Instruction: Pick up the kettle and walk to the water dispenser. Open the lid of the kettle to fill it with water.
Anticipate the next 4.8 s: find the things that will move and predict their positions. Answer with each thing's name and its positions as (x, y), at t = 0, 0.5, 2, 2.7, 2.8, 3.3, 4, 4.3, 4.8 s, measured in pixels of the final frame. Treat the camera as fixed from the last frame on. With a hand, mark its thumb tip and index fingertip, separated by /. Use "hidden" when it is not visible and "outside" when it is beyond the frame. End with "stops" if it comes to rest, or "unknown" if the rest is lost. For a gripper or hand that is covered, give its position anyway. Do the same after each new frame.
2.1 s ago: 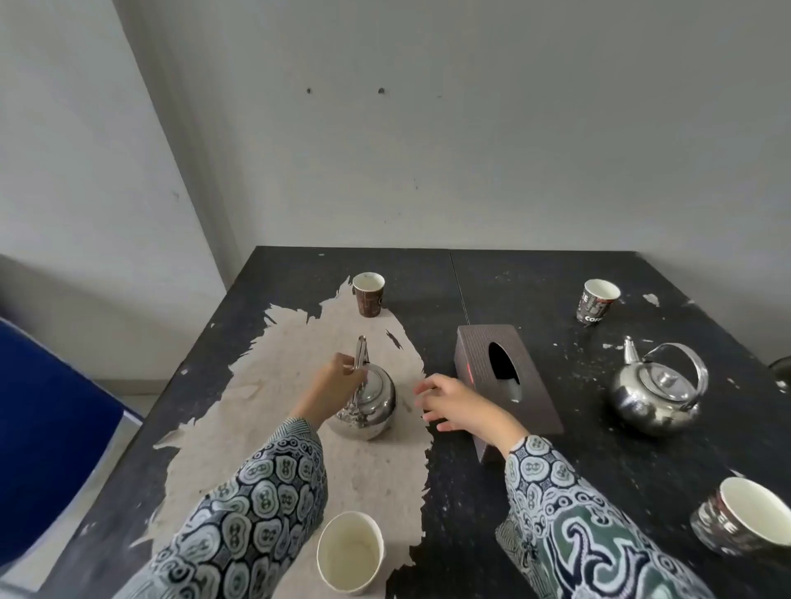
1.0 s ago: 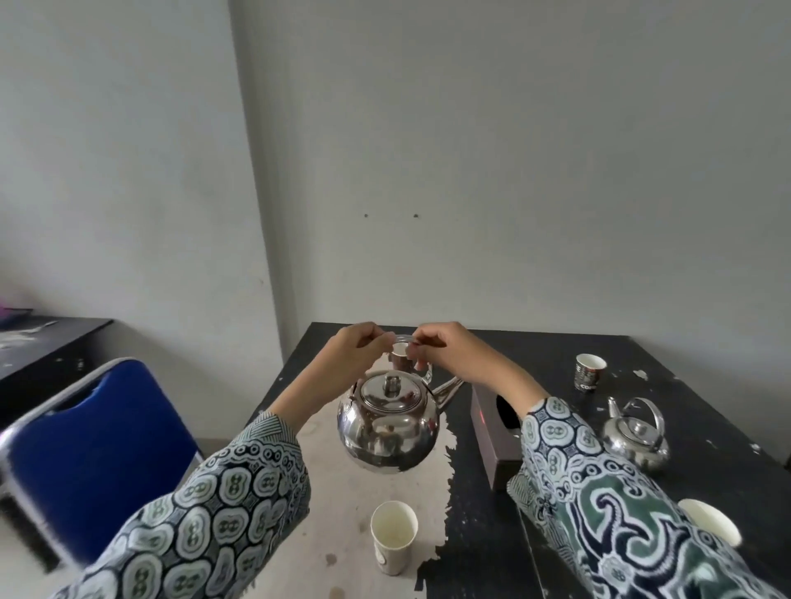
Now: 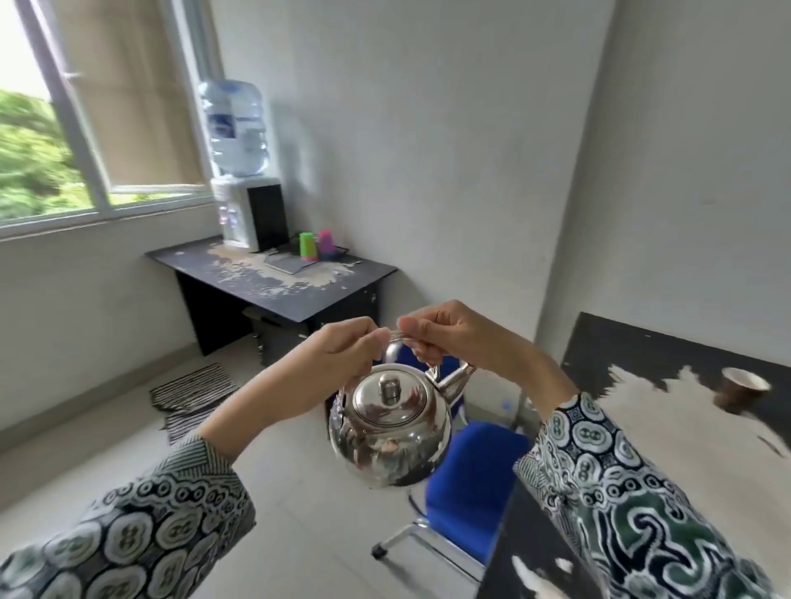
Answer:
steel kettle: (389, 426) (138, 375) (122, 225) (173, 223) (178, 225) (192, 231) (195, 238) stops
round steel kettle lid: (389, 394) (130, 347) (119, 216) (175, 215) (180, 218) (187, 224) (197, 232) (196, 232) (211, 236)
left hand: (377, 332)/(364, 362) (132, 302)/(109, 327) (122, 203)/(120, 208) (175, 213)/(177, 217) (181, 215)/(182, 217) (194, 223)/(195, 227) (196, 235)/(204, 232) (197, 235)/(206, 234) (197, 237)/(197, 236)
right hand: (384, 323)/(403, 355) (149, 298)/(165, 320) (126, 202)/(132, 214) (173, 220)/(187, 220) (178, 224)/(188, 224) (194, 229)/(202, 234) (197, 232)/(203, 237) (198, 232)/(203, 236) (217, 238)/(213, 238)

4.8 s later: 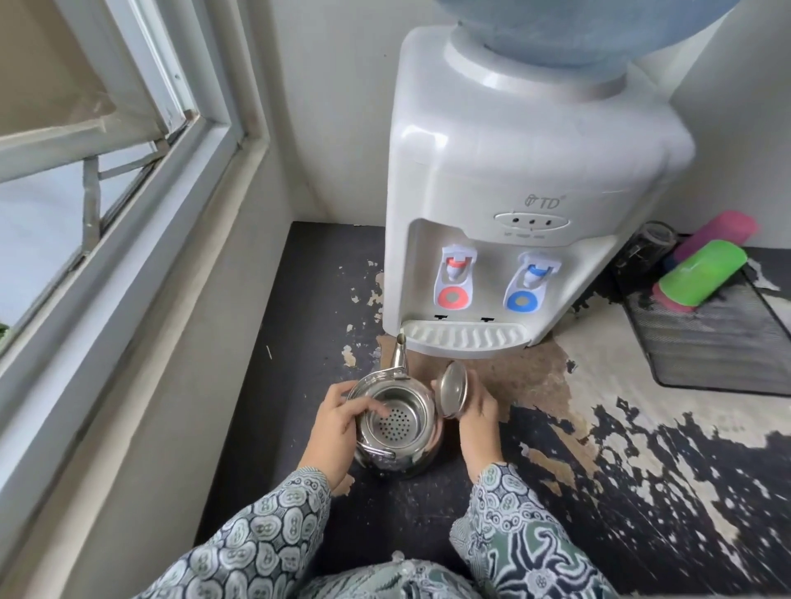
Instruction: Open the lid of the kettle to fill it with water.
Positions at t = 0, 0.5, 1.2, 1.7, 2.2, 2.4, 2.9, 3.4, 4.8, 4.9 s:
steel kettle: (397, 424) (403, 408) (438, 351) (440, 331) (438, 329) (441, 326) (446, 328) stops
round steel kettle lid: (452, 390) (476, 421) stops
red dispenser tap lever: (454, 296) (454, 296) (454, 296) (454, 296) (465, 276) stops
left hand: (356, 409)/(390, 418) (357, 414)/(359, 395) (447, 350)/(390, 319) (474, 357)/(417, 296) (456, 359)/(412, 293) (456, 358)/(412, 294) (480, 363)/(421, 302) (475, 357)/(419, 296) (483, 365)/(433, 280) (482, 366)/(434, 281)
right hand: (461, 381)/(442, 387) (467, 422)/(479, 417) (471, 324)/(470, 322) (470, 297)/(469, 286) (460, 282)/(444, 293) (467, 314)/(458, 308) (457, 331)/(479, 294) (459, 329)/(486, 289) (454, 322)/(482, 280) (454, 321)/(482, 281)

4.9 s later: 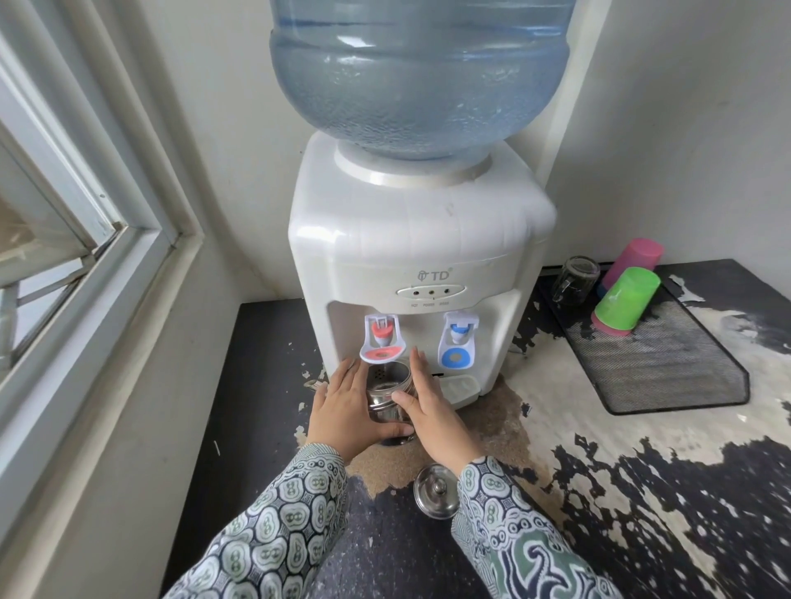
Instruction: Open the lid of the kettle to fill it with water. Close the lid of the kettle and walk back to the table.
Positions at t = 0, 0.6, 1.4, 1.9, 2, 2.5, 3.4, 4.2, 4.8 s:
steel kettle: (387, 398) (389, 397) (399, 396) (396, 397) (396, 397) (391, 396) (352, 484) (347, 501) (331, 514)
round steel kettle lid: (438, 492) (438, 492) (438, 492) (438, 492) (438, 492) (438, 492) (438, 492) (422, 448) (336, 485)
left hand: (419, 434)/(369, 351) (422, 425)/(373, 352) (422, 416)/(370, 349) (420, 415)/(370, 348) (420, 415)/(370, 347) (418, 412)/(355, 343) (397, 537)/(304, 448) (380, 543)/(296, 460) (379, 551)/(318, 461)
right hand: (390, 390)/(413, 345) (396, 387)/(415, 343) (439, 355)/(424, 363) (393, 335)/(399, 362) (389, 343)/(398, 364) (402, 369)/(416, 348) (364, 499)/(373, 445) (419, 455)/(424, 442) (338, 485)/(332, 465)

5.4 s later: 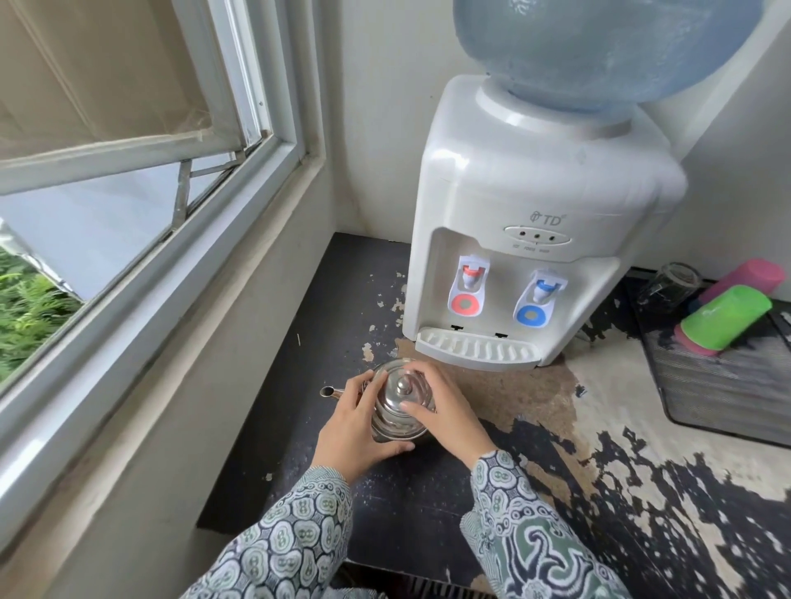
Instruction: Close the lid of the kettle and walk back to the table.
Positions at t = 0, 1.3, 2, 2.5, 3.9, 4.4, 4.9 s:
steel kettle: (398, 405) (392, 408) (575, 559) outside hidden hidden hidden
round steel kettle lid: (403, 390) (394, 390) (601, 542) outside hidden hidden hidden
left hand: (418, 447)/(388, 367) (388, 374)/(367, 382) (620, 503)/(581, 515) outside unknown
right hand: (400, 405)/(401, 372) (412, 381)/(408, 375) (679, 534)/(616, 566) outside unknown

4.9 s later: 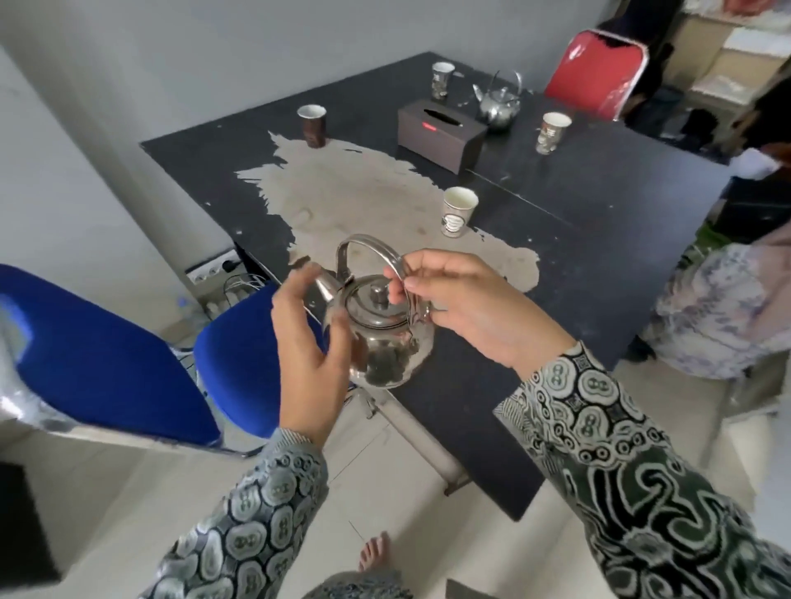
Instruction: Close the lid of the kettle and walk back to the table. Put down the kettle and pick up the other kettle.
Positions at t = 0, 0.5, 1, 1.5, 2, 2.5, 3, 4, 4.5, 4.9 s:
steel kettle: (381, 332) (447, 260) (469, 156) (446, 84) (418, 164) (400, 197) (386, 186) (372, 185) stops
round steel kettle lid: (378, 300) (461, 221) (499, 108) (473, 37) (434, 130) (411, 165) (396, 156) stops
left hand: (349, 310)/(330, 275) (502, 270)/(457, 221) (530, 164)/(490, 112) (487, 93)/(459, 36) (457, 178)/(428, 142) (440, 199)/(412, 165) (398, 181)/(400, 147) (513, 23)/(527, 29) (541, 37)/(541, 41) (513, 66)/(510, 69)
right hand: (405, 279)/(383, 278) (505, 194)/(475, 206) (563, 71)/(531, 80) outside/(490, 0) (450, 111)/(447, 110) (437, 161)/(422, 165) (430, 168)/(408, 160) (556, 66)/(549, 72) (579, 45)/(571, 47) (536, 67)/(531, 66)

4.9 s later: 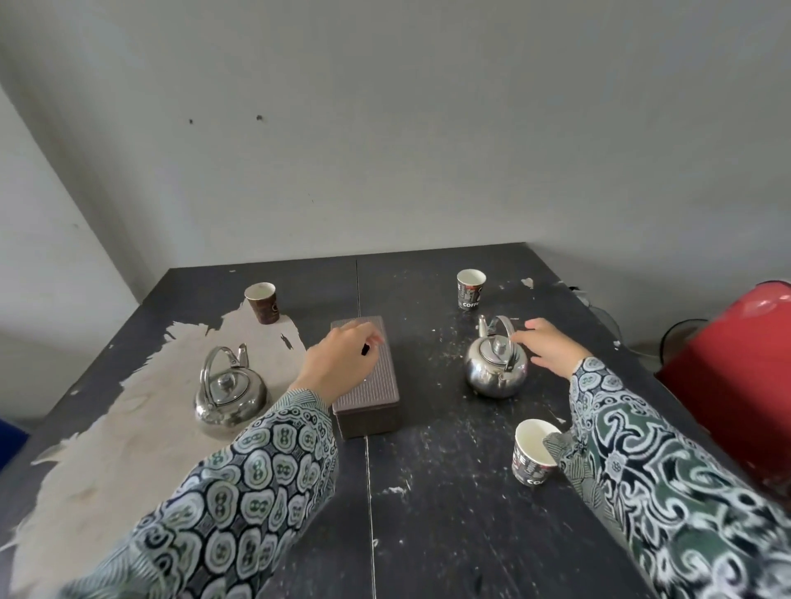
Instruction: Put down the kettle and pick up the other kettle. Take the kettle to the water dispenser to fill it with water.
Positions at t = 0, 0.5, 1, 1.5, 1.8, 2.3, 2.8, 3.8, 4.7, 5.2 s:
steel kettle: (496, 366) (493, 365) (389, 356) outside hidden hidden hidden outside outside outside
left hand: (374, 345)/(385, 343) (360, 358)/(371, 357) (289, 333)/(302, 301) outside unknown
right hand: (507, 337)/(525, 326) (493, 331)/(487, 339) (388, 280)/(387, 295) outside unknown

